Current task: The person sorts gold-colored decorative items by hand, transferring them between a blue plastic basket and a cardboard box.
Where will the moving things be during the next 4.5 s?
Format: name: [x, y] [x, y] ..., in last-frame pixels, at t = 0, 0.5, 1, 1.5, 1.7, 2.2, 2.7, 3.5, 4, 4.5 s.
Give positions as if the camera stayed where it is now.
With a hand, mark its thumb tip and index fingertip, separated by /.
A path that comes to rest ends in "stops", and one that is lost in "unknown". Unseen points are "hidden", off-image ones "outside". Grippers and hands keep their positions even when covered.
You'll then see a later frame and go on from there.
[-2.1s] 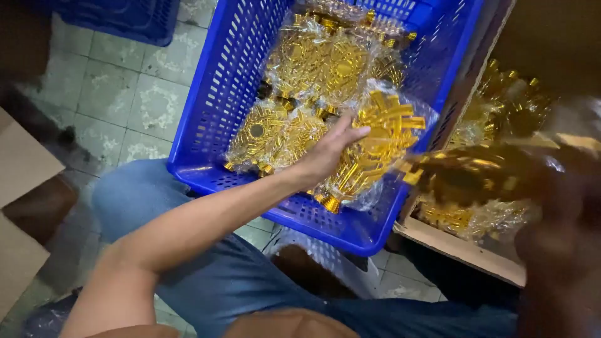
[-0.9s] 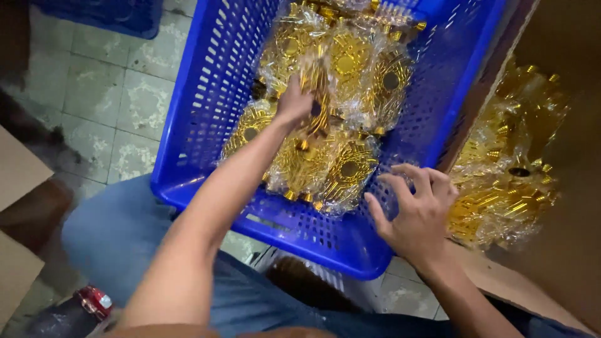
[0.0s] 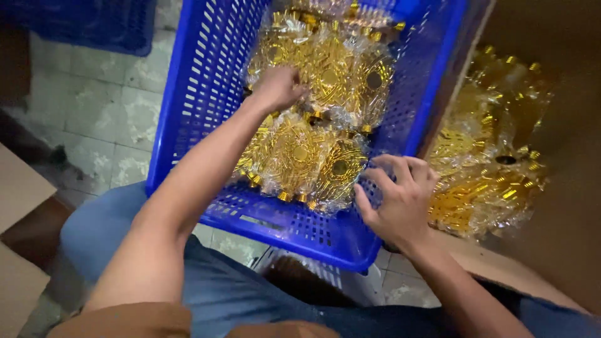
wrapped gold trophy ornament: hidden hidden hidden [462, 203] [462, 203] [474, 202] [414, 139] [310, 119] [316, 115] [356, 151]
wrapped gold trophy ornament: hidden hidden hidden hidden hidden hidden hidden hidden [465, 178] [398, 180]
left hand: [304, 92]/[296, 88] [315, 124]/[311, 118] [307, 123]/[303, 114] [302, 159]/[298, 135] [317, 164]/[316, 139] [327, 159]/[324, 139] [365, 196]/[376, 168] [317, 143]/[311, 161] [324, 137]/[312, 160] [347, 177]/[335, 125]
right hand: [358, 183]/[364, 177] [362, 181]/[366, 176] [356, 180]/[364, 176] [484, 182]/[475, 178] [476, 194]/[462, 174] [503, 190]/[500, 196] [445, 167]/[439, 182] [472, 204]/[453, 186] [506, 166]/[502, 175] [433, 178]/[435, 180]

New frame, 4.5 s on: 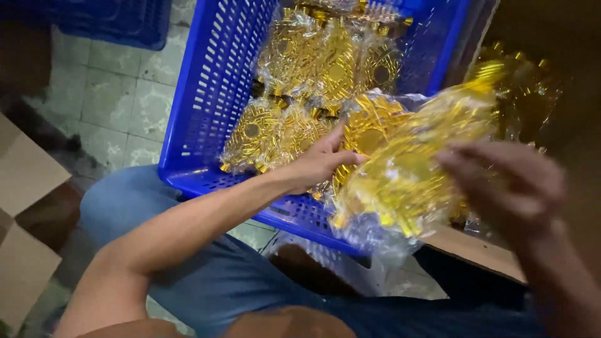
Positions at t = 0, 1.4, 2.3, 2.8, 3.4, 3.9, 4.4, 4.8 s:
wrapped gold trophy ornament: [371, 139] [288, 59] [310, 61] [310, 61] [310, 61] [310, 61] hidden hidden
wrapped gold trophy ornament: [413, 167] [286, 56] [308, 57] [308, 57] [308, 57] [308, 57] hidden hidden
wrapped gold trophy ornament: hidden hidden [546, 189] [546, 189] [529, 195] [473, 115] [350, 106] [345, 99]
wrapped gold trophy ornament: [433, 153] [433, 153] [433, 153] [433, 153] hidden hidden hidden [405, 162]
left hand: [362, 161]/[350, 113] [294, 50]/[292, 31] [340, 152]/[346, 131] [346, 154]/[348, 133] [344, 156]/[347, 134] [378, 184]/[387, 160] [337, 134]/[325, 144] [326, 129]/[324, 134]
right hand: [447, 159]/[448, 161] [383, 202]/[377, 186] [487, 166]/[489, 167] [503, 184]/[500, 178] [528, 190]/[527, 184] [492, 153]/[481, 165] [495, 120]/[491, 120] [416, 170]/[429, 150]

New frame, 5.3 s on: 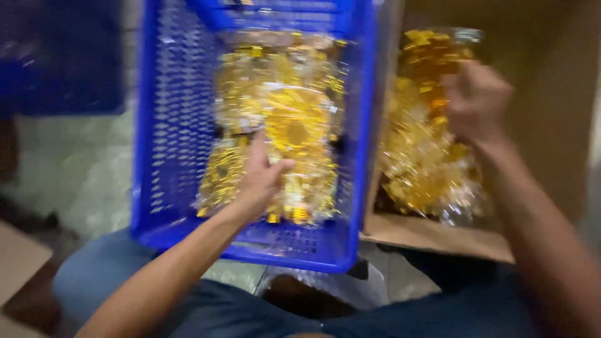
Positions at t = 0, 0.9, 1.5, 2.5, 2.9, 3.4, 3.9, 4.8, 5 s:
wrapped gold trophy ornament: [296, 133] [243, 113] [249, 171] [231, 174] stops
wrapped gold trophy ornament: [434, 75] [238, 106] hidden hidden hidden hidden hidden hidden hidden
wrapped gold trophy ornament: hidden hidden hidden [423, 141] [434, 115] [324, 123] [290, 146] [328, 171] [324, 198]
wrapped gold trophy ornament: hidden hidden hidden hidden hidden hidden [422, 159] [428, 121] [343, 176]
left hand: [290, 167]/[269, 125] [234, 122]/[225, 95] [222, 177]/[216, 151] [295, 187]/[292, 168] [298, 182]/[294, 166] [311, 173]/[315, 160] [287, 167]/[285, 181] [319, 167]/[302, 149] [317, 171]/[313, 157]
right hand: [451, 75]/[451, 79] [338, 214]/[333, 192] [341, 218]/[336, 195] [427, 166]/[425, 131] [445, 133]/[457, 144] [377, 157]/[361, 162] [448, 160]/[437, 165] [488, 103]/[486, 108] [382, 167]/[377, 170]

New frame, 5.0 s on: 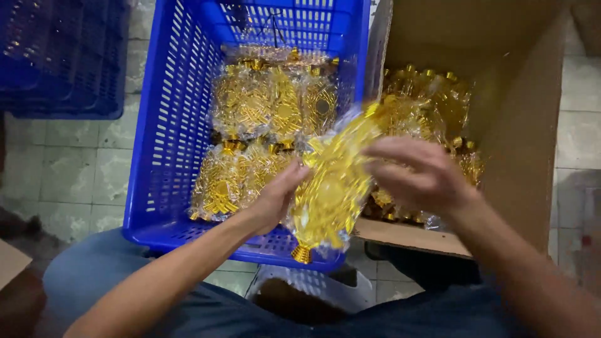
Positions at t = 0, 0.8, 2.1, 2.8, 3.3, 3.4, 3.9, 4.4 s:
wrapped gold trophy ornament: [317, 197] [266, 106] [273, 90] [273, 90] [273, 90] [273, 90] hidden hidden
wrapped gold trophy ornament: [336, 174] [267, 99] [272, 85] [272, 85] [272, 85] [272, 85] hidden hidden
wrapped gold trophy ornament: hidden hidden [469, 102] [469, 102] [456, 99] [459, 100] [355, 80] [272, 123]
left hand: [311, 169]/[306, 159] [258, 105]/[256, 103] [286, 109]/[272, 121] [265, 164]/[259, 174] [272, 161]/[266, 169] [272, 158]/[268, 165] [286, 147]/[300, 136] [256, 150]/[251, 156]
right hand: [373, 166]/[369, 169] [321, 222]/[317, 200] [324, 211]/[329, 201] [432, 129]/[453, 121] [452, 132]/[443, 141] [467, 116]/[462, 125] [373, 134]/[371, 128] [402, 110]/[396, 115]

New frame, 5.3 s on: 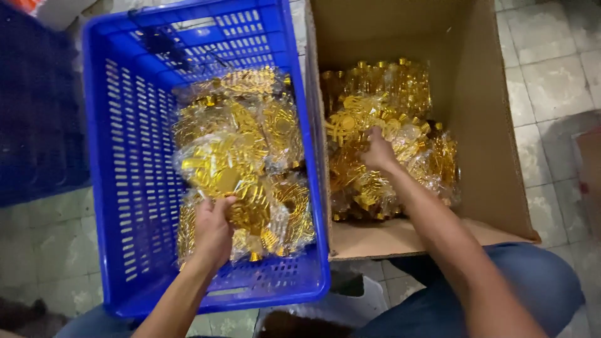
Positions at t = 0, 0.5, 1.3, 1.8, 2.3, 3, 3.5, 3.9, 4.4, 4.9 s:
wrapped gold trophy ornament: [228, 178] [201, 206] [204, 302] [215, 286] [231, 240] [194, 207] [227, 160] [189, 95] [185, 92] [185, 92]
wrapped gold trophy ornament: [362, 155] [379, 78] [285, 277] [309, 272] [306, 230] [182, 197] [222, 153] [199, 94] [192, 89] [192, 89]
left hand: [232, 197]/[225, 200] [214, 202]/[224, 191] [238, 267]/[254, 232] [242, 249]/[248, 212] [232, 217]/[222, 190] [185, 189]/[168, 182] [216, 155]/[213, 150] [186, 108]/[185, 102] [217, 125]/[218, 136] [210, 118]/[209, 116]
right hand: [351, 157]/[364, 136] [421, 104]/[425, 71] [288, 237]/[277, 235] [308, 221]/[308, 236] [328, 183]/[318, 185] [293, 210]/[297, 178] [296, 214]/[288, 192] [294, 222]/[288, 202] [293, 221]/[287, 202] [294, 213]/[288, 197]

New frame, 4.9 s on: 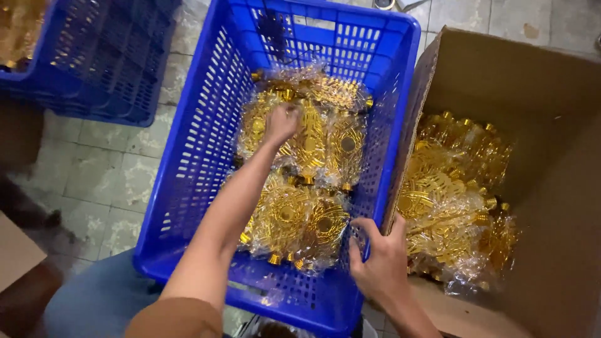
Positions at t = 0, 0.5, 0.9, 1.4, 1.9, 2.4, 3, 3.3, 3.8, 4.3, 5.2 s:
wrapped gold trophy ornament: [305, 81] [305, 81] [305, 81] [305, 81] [305, 81] [303, 88] [312, 83] [311, 114] [347, 97] stops
left hand: [298, 110]/[296, 107] [308, 101]/[300, 91] [308, 93]/[302, 83] [311, 112]/[304, 99] [318, 115]/[308, 90] [315, 111]/[327, 90] [335, 103]/[328, 100] [311, 128]/[312, 127] [360, 150]/[359, 144] [284, 231]/[292, 211] [307, 219]/[307, 208]
right hand: [353, 240]/[354, 221] [351, 249]/[350, 228] [351, 252]/[351, 233] [352, 249]/[352, 230] [352, 248]/[352, 230] [351, 248]/[353, 230] [348, 246]/[348, 229] [349, 245]/[351, 229] [351, 246]/[354, 230] [440, 170]/[435, 170] [390, 202]/[386, 196]

